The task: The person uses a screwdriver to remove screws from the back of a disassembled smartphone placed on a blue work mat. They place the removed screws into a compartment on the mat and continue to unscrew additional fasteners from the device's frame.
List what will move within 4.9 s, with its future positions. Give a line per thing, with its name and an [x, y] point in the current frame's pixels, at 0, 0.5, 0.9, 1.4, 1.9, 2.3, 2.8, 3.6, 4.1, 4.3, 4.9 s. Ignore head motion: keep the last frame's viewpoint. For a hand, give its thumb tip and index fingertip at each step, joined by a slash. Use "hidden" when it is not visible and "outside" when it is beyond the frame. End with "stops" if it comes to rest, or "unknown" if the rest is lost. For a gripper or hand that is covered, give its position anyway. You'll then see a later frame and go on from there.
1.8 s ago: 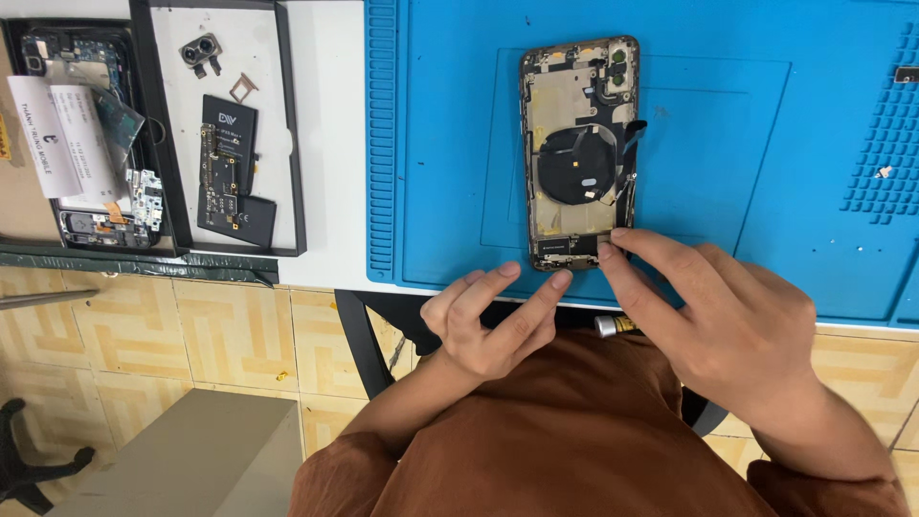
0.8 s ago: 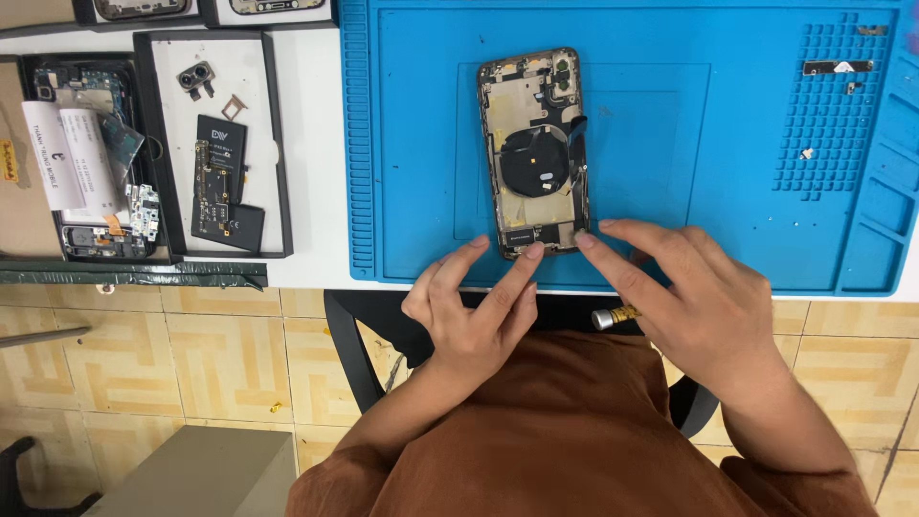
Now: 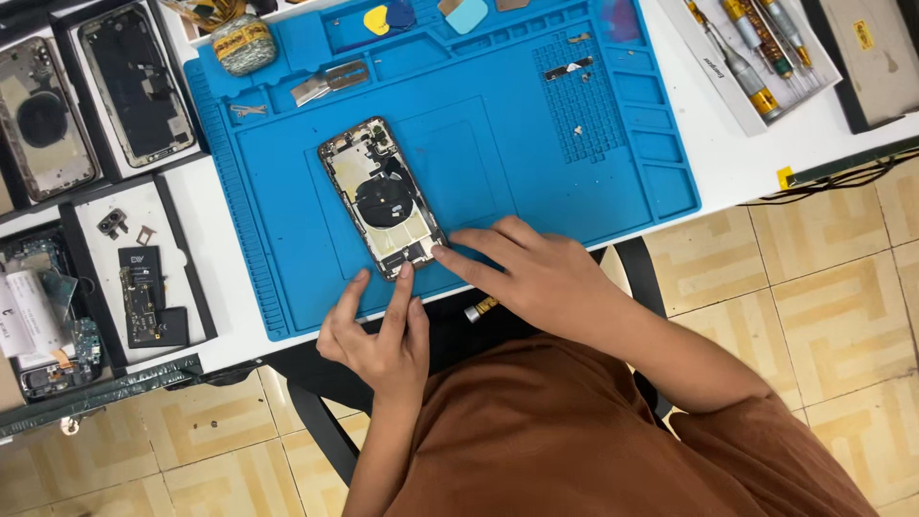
gold patterned screwdriver: [485, 306] [618, 298] [842, 266] [806, 199] [785, 165] [802, 270] [573, 334] [907, 46] outside outside [755, 13]
left hand: [411, 305]/[415, 277] [425, 345]/[439, 332] [463, 282]/[467, 278] [476, 290]/[473, 285] [492, 293]/[491, 287] [539, 352]/[530, 334] [506, 363]/[483, 357] [496, 312]/[493, 312] [514, 301]/[514, 296] [516, 299]/[518, 297] [507, 303]/[507, 299]
right hand: [499, 261]/[441, 261] [598, 297]/[566, 281] [763, 198]/[751, 203] [688, 184]/[819, 120] [674, 157]/[779, 104] [691, 237]/[841, 154] [564, 305]/[655, 202] [759, 104]/[786, 40] [814, 19]/[805, 5] [786, 19]/[785, 18] [778, 35]/outside

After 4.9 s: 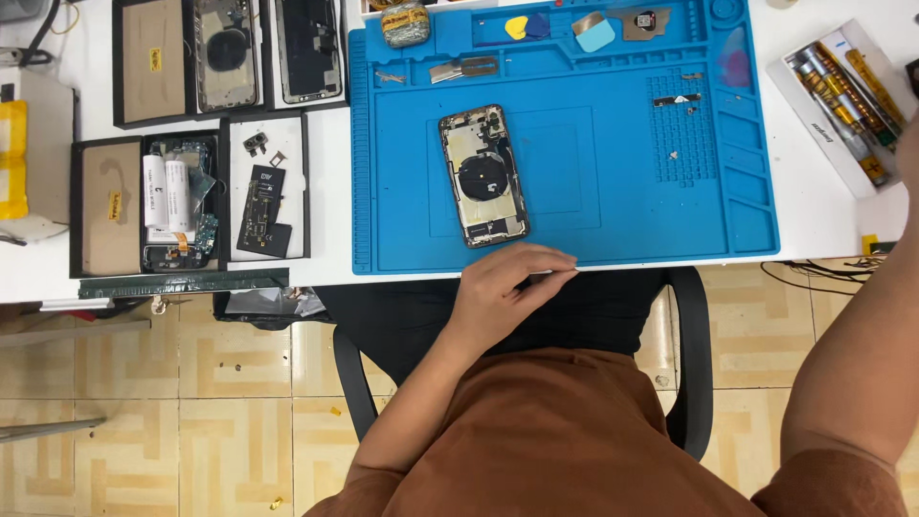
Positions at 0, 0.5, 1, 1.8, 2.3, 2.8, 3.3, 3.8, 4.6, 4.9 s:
silver screwdriver with yellow band: [850, 142] [780, 166] [613, 225] [613, 239] [611, 242] [620, 219] [554, 183] [530, 185] [520, 192] [518, 205]
left hand: [572, 279]/[574, 272] [545, 268]/[537, 261] [532, 287]/[519, 279] [537, 283]/[522, 273] [534, 281]/[520, 272] [504, 267]/[489, 254] [499, 242]/[503, 227] [499, 237]/[500, 225] stops
right hand: [876, 115]/[913, 53] [798, 180]/[786, 135] [606, 246]/[676, 178] [597, 253]/[682, 213] [595, 261]/[680, 221] [605, 236]/[689, 193] [543, 210]/[580, 167] [530, 210]/[557, 173] [525, 216]/[541, 183] [532, 231]/[530, 206]

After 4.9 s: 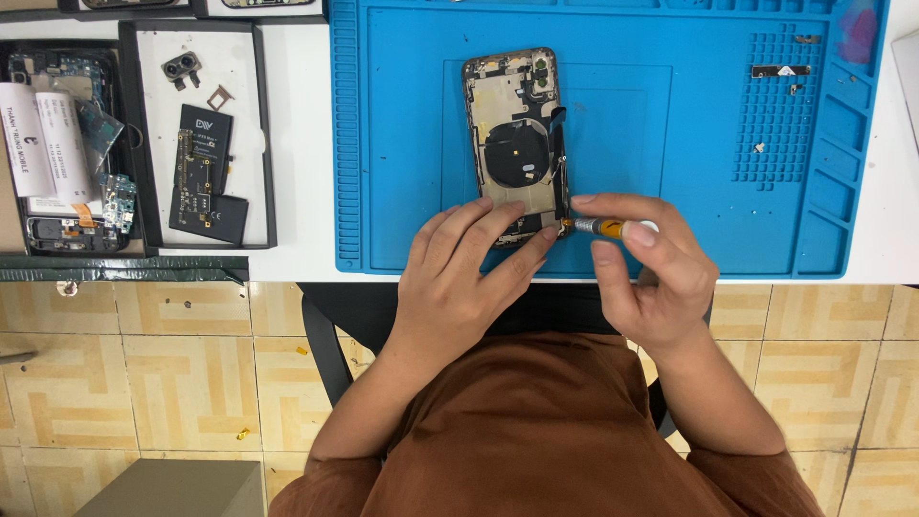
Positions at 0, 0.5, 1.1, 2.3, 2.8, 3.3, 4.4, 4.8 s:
silver screwdriver with yellow band: [600, 227] [601, 223] [599, 230] [615, 211] outside outside [724, 267] [729, 272]
disassembled smartphone frame: [515, 149] [516, 148] [520, 149] [554, 150] [566, 163] [562, 163] [571, 184] [571, 184]
left hand: [542, 245]/[551, 237] [543, 247]/[552, 237] [527, 263]/[538, 245] [530, 260]/[549, 249] [534, 258]/[551, 255] [531, 262]/[545, 257] [631, 344]/[624, 333] [627, 339]/[621, 335]
right hand: [599, 251]/[625, 239] [597, 241]/[625, 233] [584, 242]/[600, 246] [592, 240]/[617, 213] [865, 235]/outside [839, 230]/outside [688, 314]/[815, 212] [690, 316]/[821, 221]

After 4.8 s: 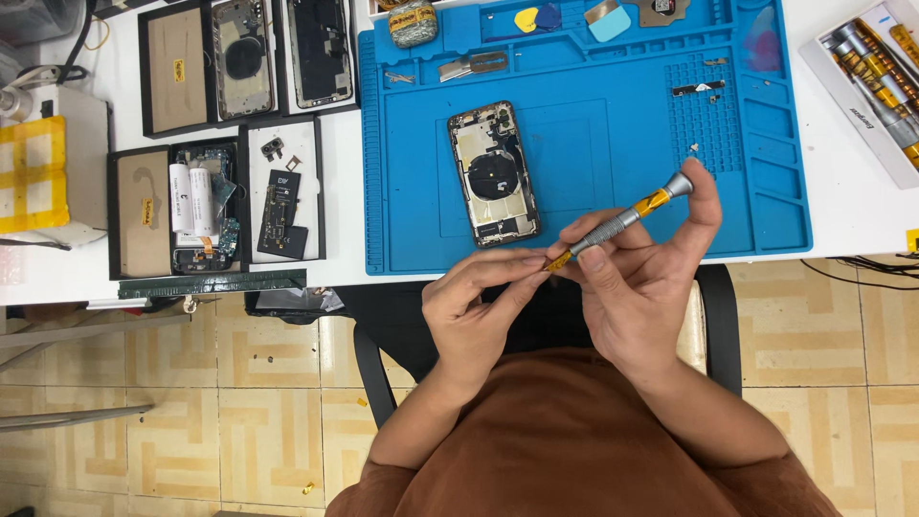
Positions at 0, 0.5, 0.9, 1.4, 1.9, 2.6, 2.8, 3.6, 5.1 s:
silver screwdriver with yellow band: [619, 224] [619, 226] [620, 229] [622, 230] [621, 229] [539, 201] [531, 205] [520, 221] [510, 218]
left hand: [550, 284]/[536, 274] [549, 283]/[536, 272] [548, 283]/[532, 271] [546, 279]/[536, 265] [547, 280]/[534, 262] [495, 257]/[492, 244] stops
right hand: [591, 259]/[683, 178] [585, 258]/[689, 181] [584, 259]/[692, 189] [583, 258]/[698, 197] [582, 258]/[694, 194] [526, 236]/[555, 177] [522, 239]/[542, 181] [517, 245]/[513, 210] [514, 241]/[495, 222]

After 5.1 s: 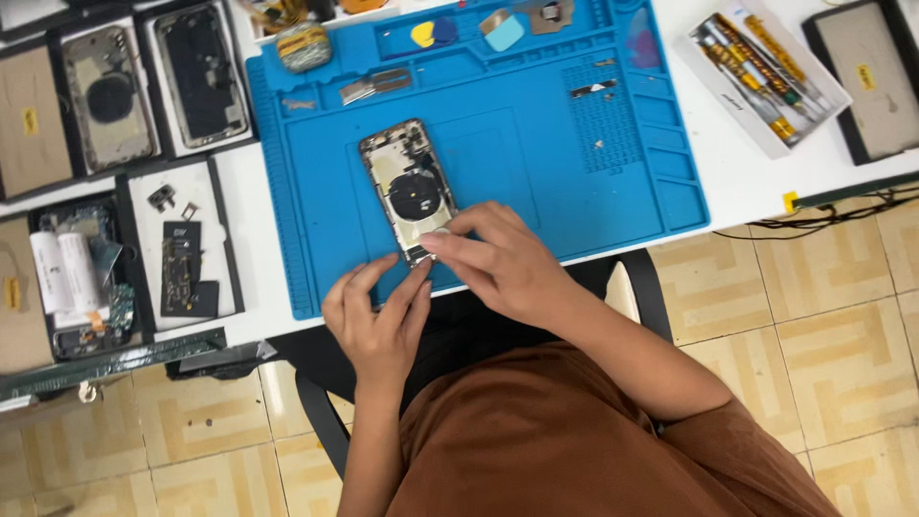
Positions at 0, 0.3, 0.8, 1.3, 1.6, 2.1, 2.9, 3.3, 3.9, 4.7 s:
silver screwdriver with yellow band: [435, 240] [438, 243] [692, 159] [699, 164] [593, 204] [525, 218] [530, 227] [533, 227] [535, 227] [538, 233]
left hand: [425, 283]/[424, 270] [430, 281]/[431, 271] [428, 280]/[426, 269] [431, 281]/[422, 273] [466, 298]/[435, 286] [468, 286]/[447, 275] [467, 291]/[451, 285] [467, 290]/[451, 284] [468, 290]/[453, 284] [471, 298]/[459, 289]
right hand: [443, 262]/[420, 247] [459, 264]/[435, 242] [649, 188]/[747, 128] [655, 189]/[771, 129] [562, 241]/[670, 153] [500, 253]/[586, 166] [502, 267]/[591, 175] [503, 265]/[597, 179] [504, 266]/[598, 179] [506, 270]/[604, 188]

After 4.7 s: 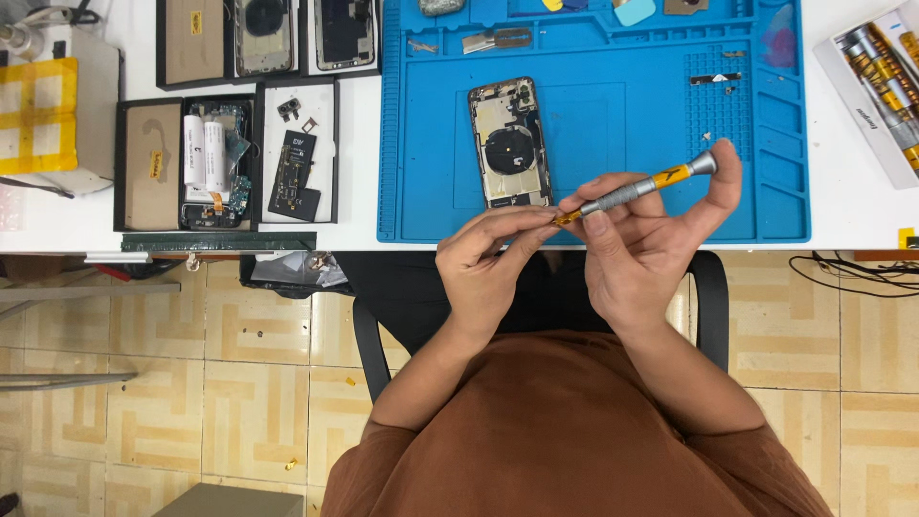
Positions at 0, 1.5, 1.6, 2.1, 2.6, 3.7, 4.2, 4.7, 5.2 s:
silver screwdriver with yellow band: [635, 190] [633, 187] [632, 188] [620, 180] [545, 172] [527, 186] [521, 189] stops
left hand: [555, 236]/[547, 225] [553, 233]/[545, 219] [553, 233]/[545, 219] [534, 231]/[521, 215] [502, 231]/[503, 221] [500, 233]/[502, 223] stops
right hand: [594, 219]/[715, 156] [593, 222]/[705, 151] [592, 221]/[704, 152] [586, 210]/[691, 144] [533, 204]/[579, 133] [525, 211]/[539, 156] [523, 214]/[513, 182] [520, 214]/[508, 181] [513, 215]/[505, 184]

